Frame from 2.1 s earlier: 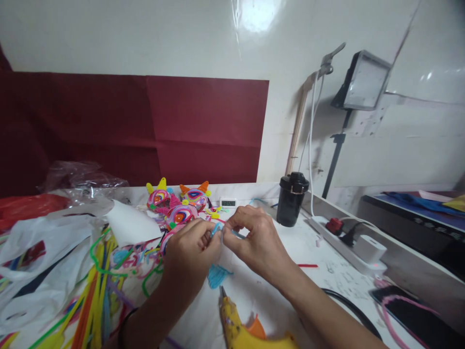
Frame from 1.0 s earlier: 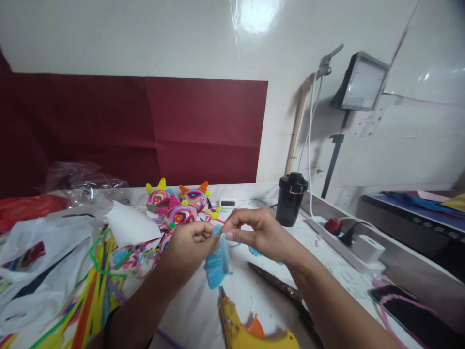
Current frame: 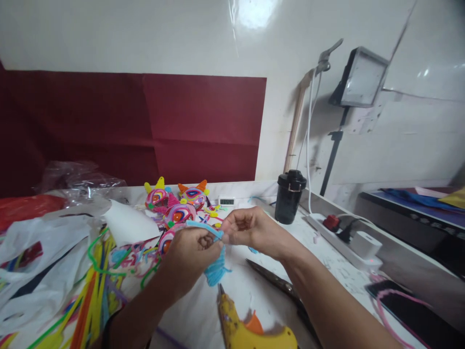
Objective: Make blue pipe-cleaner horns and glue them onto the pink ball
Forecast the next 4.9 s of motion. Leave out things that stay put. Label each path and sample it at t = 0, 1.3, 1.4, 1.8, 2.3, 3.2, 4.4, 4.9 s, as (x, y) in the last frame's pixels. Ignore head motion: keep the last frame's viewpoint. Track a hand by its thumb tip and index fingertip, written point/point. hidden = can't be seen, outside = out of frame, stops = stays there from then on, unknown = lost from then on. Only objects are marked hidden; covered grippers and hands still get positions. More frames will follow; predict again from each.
left hand: (220, 243)/(213, 254) (216, 230)/(209, 254) (217, 231)/(208, 253) (218, 230)/(210, 245) (216, 232)/(215, 240) (214, 229)/(214, 235) (221, 233)/(217, 237) (222, 230)/(210, 227)
right hand: (218, 243)/(224, 235) (227, 235)/(227, 232) (227, 235)/(226, 232) (226, 235)/(225, 231) (225, 235)/(225, 232) (220, 235)/(225, 231) stops

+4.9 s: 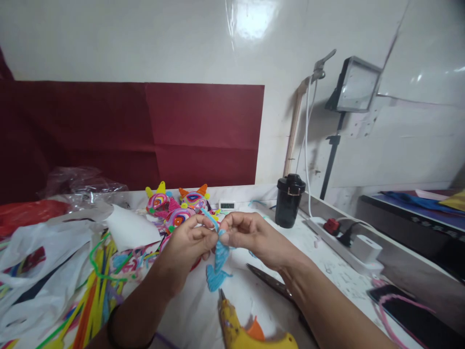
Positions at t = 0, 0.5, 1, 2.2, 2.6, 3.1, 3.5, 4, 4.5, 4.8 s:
left hand: (223, 234)/(211, 231) (219, 233)/(218, 227) (219, 234)/(216, 227) (217, 232)/(216, 227) (216, 233)/(216, 230) (218, 232)/(219, 231) (219, 235)/(219, 236) stops
right hand: (218, 239)/(222, 238) (218, 232)/(220, 232) (216, 233)/(221, 228) (226, 231)/(221, 233) (225, 233)/(222, 237) (225, 231)/(224, 237) (225, 233)/(223, 238) (226, 233)/(224, 238) (225, 237)/(224, 242) (228, 224)/(228, 233)

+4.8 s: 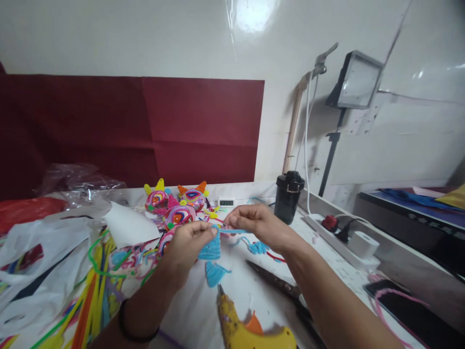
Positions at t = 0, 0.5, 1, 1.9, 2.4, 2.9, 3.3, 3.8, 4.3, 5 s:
left hand: (221, 229)/(217, 235) (223, 231)/(220, 238) (222, 230)/(222, 238) (223, 237)/(220, 240) (222, 238)/(220, 245) (222, 240)/(221, 246) (225, 240)/(223, 248) (226, 239)/(216, 249) (227, 238)/(218, 248) (223, 233)/(220, 240)
right hand: (227, 221)/(226, 229) (223, 235)/(222, 231) (222, 240)/(223, 236) (218, 240)/(224, 233) (220, 243)/(225, 233) (223, 237)/(225, 235) (224, 236)/(226, 235) (229, 223)/(213, 213) (227, 226)/(215, 227) (220, 227)/(211, 225)

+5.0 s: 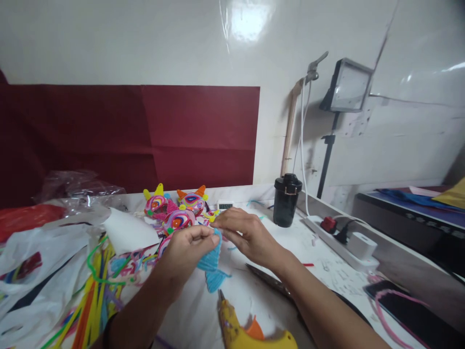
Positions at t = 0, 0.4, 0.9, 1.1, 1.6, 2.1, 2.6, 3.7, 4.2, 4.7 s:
blue pipe-cleaner horn: (212, 254) (211, 252) (212, 249) (211, 249) (213, 246) (214, 248) (217, 241) (219, 236) (217, 234) (218, 237)
left hand: (222, 237)/(219, 243) (221, 235)/(213, 235) (217, 236)/(210, 232) (216, 233)/(209, 229) (215, 228)/(213, 227) (216, 234)/(213, 227) (218, 232)/(214, 229) (216, 238)/(212, 226) (215, 235)/(211, 227) (213, 229)/(211, 227)
right hand: (219, 231)/(210, 229) (220, 230)/(215, 233) (222, 232)/(216, 237) (220, 233)/(215, 238) (216, 237)/(218, 234) (215, 234)/(218, 236) (217, 232)/(222, 233) (218, 238)/(218, 233) (227, 235)/(214, 233) (219, 238)/(217, 237)

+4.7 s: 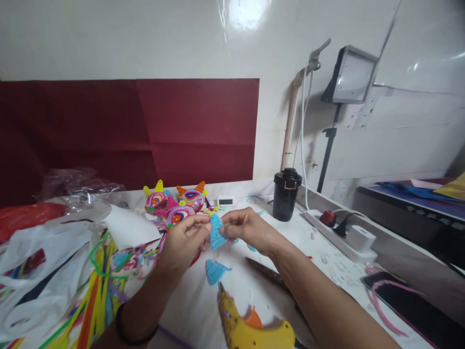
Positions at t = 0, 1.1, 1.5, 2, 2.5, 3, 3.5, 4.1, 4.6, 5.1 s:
blue pipe-cleaner horn: (217, 233) (213, 242) (212, 241) (215, 225) (217, 222) (216, 220) (208, 221) (211, 223) (211, 223) (214, 229)
left hand: (212, 225)/(210, 223) (209, 224)/(209, 228) (207, 223)/(208, 227) (218, 234)/(212, 224) (215, 230)/(213, 225) (213, 229)/(213, 221) (212, 224)/(213, 223) (211, 220)/(214, 224) (209, 223)/(209, 219) (208, 218)/(213, 225)
right hand: (217, 233)/(216, 233) (212, 241)/(214, 243) (211, 242)/(212, 241) (214, 233)/(217, 230) (215, 226)/(220, 220) (219, 218)/(218, 215) (219, 220)/(216, 217) (220, 216)/(223, 217) (223, 215)/(224, 214) (225, 218)/(225, 216)

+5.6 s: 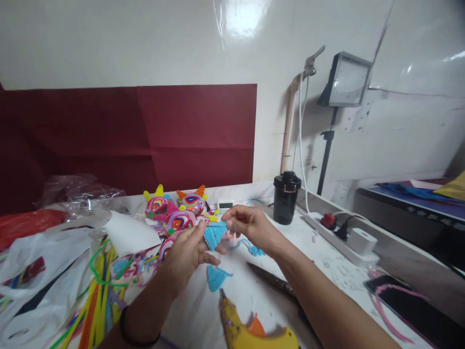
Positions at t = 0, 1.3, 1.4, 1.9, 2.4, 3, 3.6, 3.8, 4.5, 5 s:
left hand: (212, 224)/(219, 230) (214, 234)/(215, 225) (214, 234)/(214, 225) (215, 235)/(215, 224) (216, 236)/(217, 225) (216, 237)/(221, 228) (223, 243)/(221, 228) (213, 233)/(211, 221) (216, 236)/(215, 223) (218, 238)/(217, 234)
right hand: (224, 223)/(224, 222) (220, 233)/(222, 236) (222, 233)/(223, 236) (230, 237)/(229, 238) (230, 238)/(231, 238) (224, 235)/(226, 237) (219, 227)/(226, 219) (218, 231)/(225, 218) (218, 223)/(220, 227) (216, 224)/(221, 228)

